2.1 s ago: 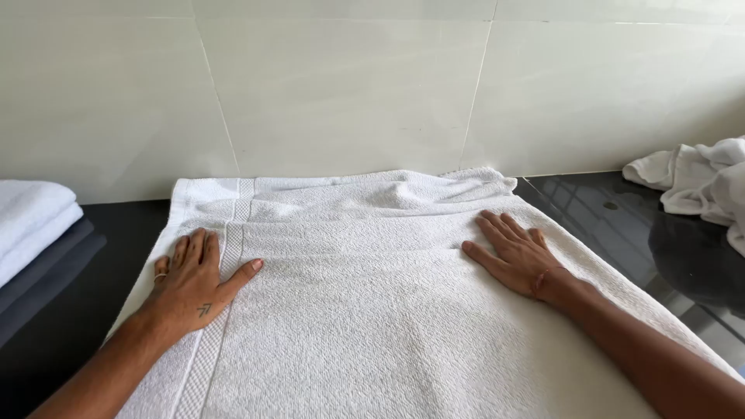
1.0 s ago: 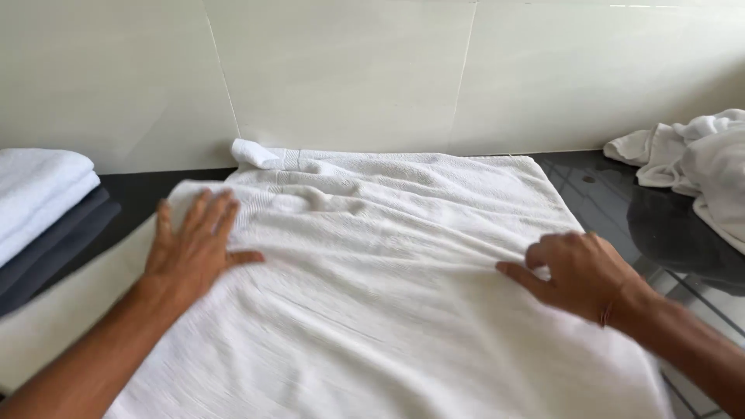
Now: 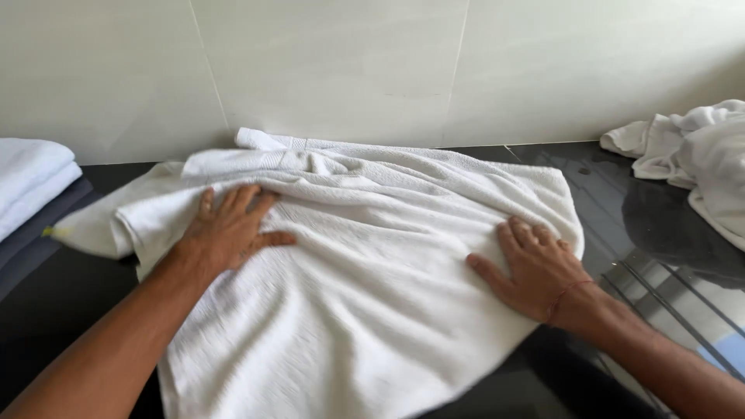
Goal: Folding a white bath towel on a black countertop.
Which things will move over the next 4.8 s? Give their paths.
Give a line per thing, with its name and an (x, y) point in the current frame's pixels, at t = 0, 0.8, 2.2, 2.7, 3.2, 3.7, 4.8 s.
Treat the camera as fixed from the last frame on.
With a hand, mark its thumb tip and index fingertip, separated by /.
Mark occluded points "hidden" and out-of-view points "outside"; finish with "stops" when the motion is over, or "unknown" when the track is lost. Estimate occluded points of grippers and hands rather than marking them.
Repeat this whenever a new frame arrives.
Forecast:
white bath towel: (349, 262) (321, 258) (364, 298) (327, 226) (358, 210) (355, 207) (361, 234)
left hand: (295, 240)/(271, 194) (291, 418)/(281, 328) (113, 243)/(113, 230) (45, 113)/(63, 131) (164, 215)/(134, 235) (134, 215)/(139, 209) (135, 274)/(134, 239)
right hand: (473, 261)/(504, 222) (559, 284)/(531, 255) (640, 269)/(632, 255) (558, 104)/(571, 98) (540, 189)/(564, 207) (593, 226)/(589, 215) (625, 247)/(598, 209)

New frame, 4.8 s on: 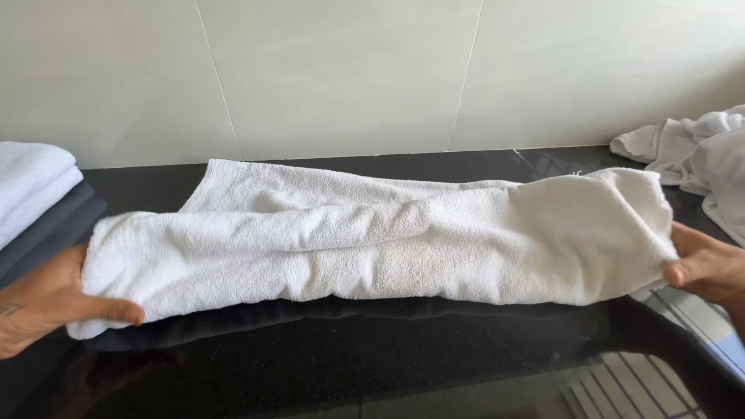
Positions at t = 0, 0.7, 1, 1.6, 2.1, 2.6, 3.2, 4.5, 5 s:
white bath towel: (378, 247) (368, 265) (373, 272) (353, 205) (347, 200) (346, 227) (356, 207) (376, 279) (368, 288)
left hand: (139, 295)/(136, 256) (131, 311)/(130, 263) (173, 317)/(138, 278) (195, 281)/(160, 249) (155, 203)/(164, 215) (155, 234)/(170, 240) (210, 238)/(206, 226) unknown
right hand: (658, 257)/(624, 216) (616, 272)/(607, 240) (596, 242)/(599, 230) (529, 217)/(545, 209) (562, 147)/(564, 173) (558, 190)/(554, 186) (539, 242)/(531, 202) (608, 259)/(604, 244) (604, 178)/(575, 216)

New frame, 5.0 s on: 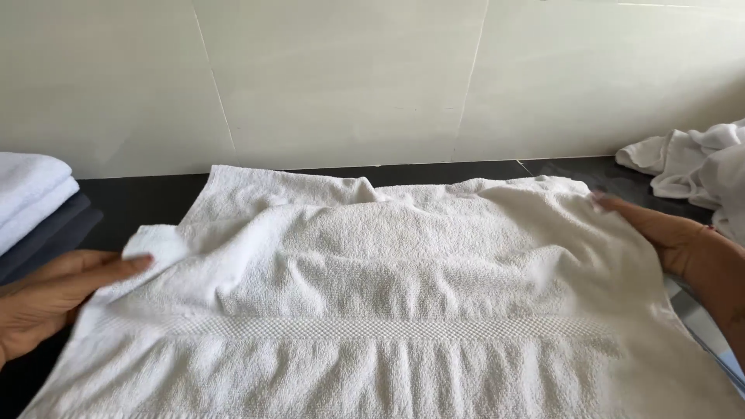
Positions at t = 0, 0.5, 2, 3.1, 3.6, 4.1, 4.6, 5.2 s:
white bath towel: (372, 297) (361, 292) (367, 271) (381, 261) (367, 269) (361, 258) (345, 238) (351, 239)
right hand: (617, 186)/(585, 224) (576, 187)/(569, 212) (544, 226)/(593, 198) (475, 337)/(461, 270) (487, 269)/(484, 250) (499, 184)/(513, 179) (518, 153)/(521, 141) (510, 148)/(531, 143)

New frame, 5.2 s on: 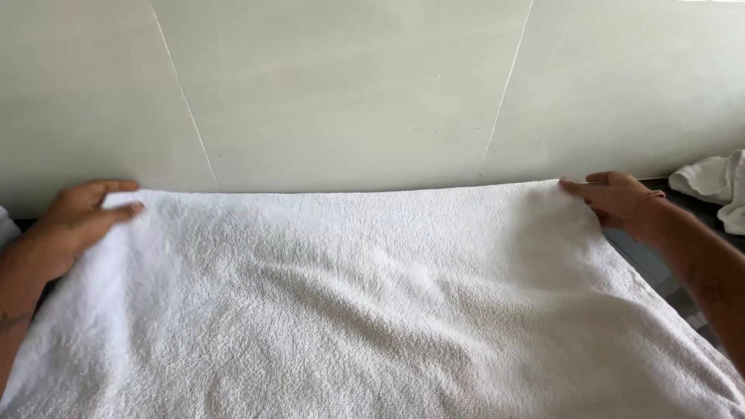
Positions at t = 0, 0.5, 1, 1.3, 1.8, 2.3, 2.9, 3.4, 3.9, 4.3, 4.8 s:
white bath towel: (361, 303) (373, 302) (367, 326) (377, 332) (371, 311) stops
left hand: (133, 205)/(131, 186) (146, 224)/(155, 203) (218, 241)/(189, 212) (264, 270)/(218, 234) (201, 256)/(156, 235) (341, 230)/(301, 199) (282, 230)/(252, 223) (252, 225)/(222, 208) (199, 230)/(161, 209) (316, 247)/(285, 212) (207, 237)/(179, 205)
right hand: (568, 186)/(590, 177) (578, 209)/(599, 189) (556, 225)/(558, 204) (537, 249)/(549, 217) (525, 252)/(530, 218) (409, 226)/(422, 197) (429, 217)/(433, 205) (434, 227)/(433, 199) (528, 213)/(530, 190) (468, 222)/(470, 197) (523, 209)/(528, 190)

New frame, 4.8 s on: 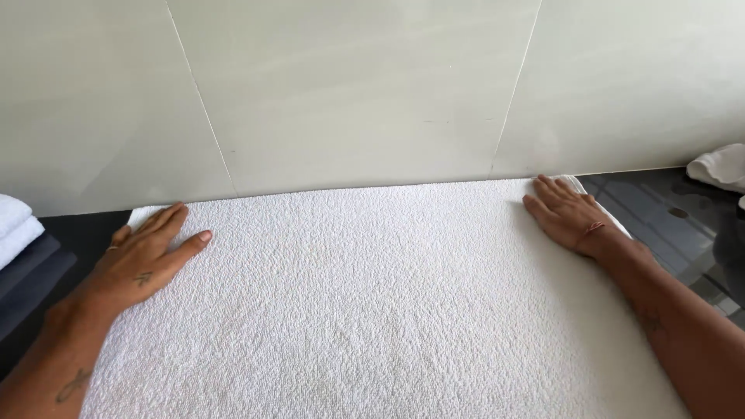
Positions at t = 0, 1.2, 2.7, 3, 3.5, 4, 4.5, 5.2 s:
left hand: (210, 238)/(181, 207) (287, 274)/(257, 226) (191, 332)/(145, 287) (282, 297)/(239, 252) (236, 255)/(194, 228) (364, 223)/(350, 198) (284, 233)/(277, 202) (225, 228)/(213, 200)
right hand: (524, 200)/(529, 181) (491, 240)/(497, 204) (585, 266)/(591, 236) (505, 268)/(506, 229) (523, 226)/(532, 204) (403, 227)/(400, 199) (521, 214)/(514, 192) (543, 199)/(549, 179)

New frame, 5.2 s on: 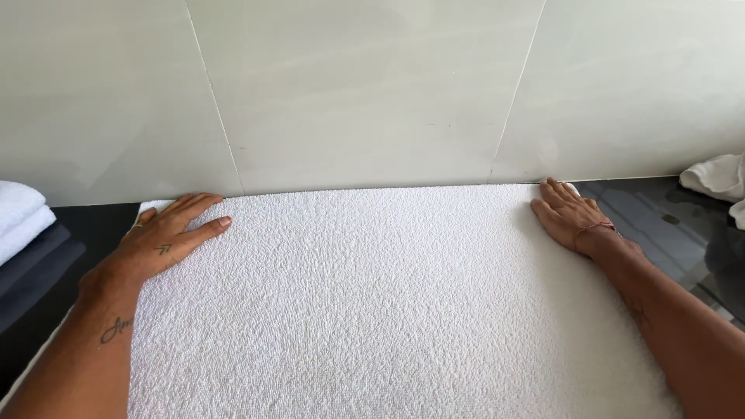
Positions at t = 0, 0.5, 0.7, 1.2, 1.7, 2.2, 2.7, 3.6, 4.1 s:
white bath towel: (367, 303) (367, 303) (367, 303) (367, 303) (369, 336) (364, 332) (366, 331) (362, 337) (369, 349)
left hand: (226, 224)/(215, 197) (228, 231)/(200, 227) (302, 260)/(263, 238) (270, 323)/(230, 273) (276, 309)/(230, 267) (276, 297)/(230, 256) (263, 292)/(215, 249) (236, 285)/(197, 243) (257, 287)/(229, 254)
right hand: (538, 204)/(544, 185) (526, 208)/(538, 199) (480, 246)/(488, 232) (530, 297)/(526, 256) (504, 293)/(506, 253) (496, 276)/(499, 239) (489, 267)/(495, 231) (493, 259)/(495, 223) (468, 254)/(468, 236)

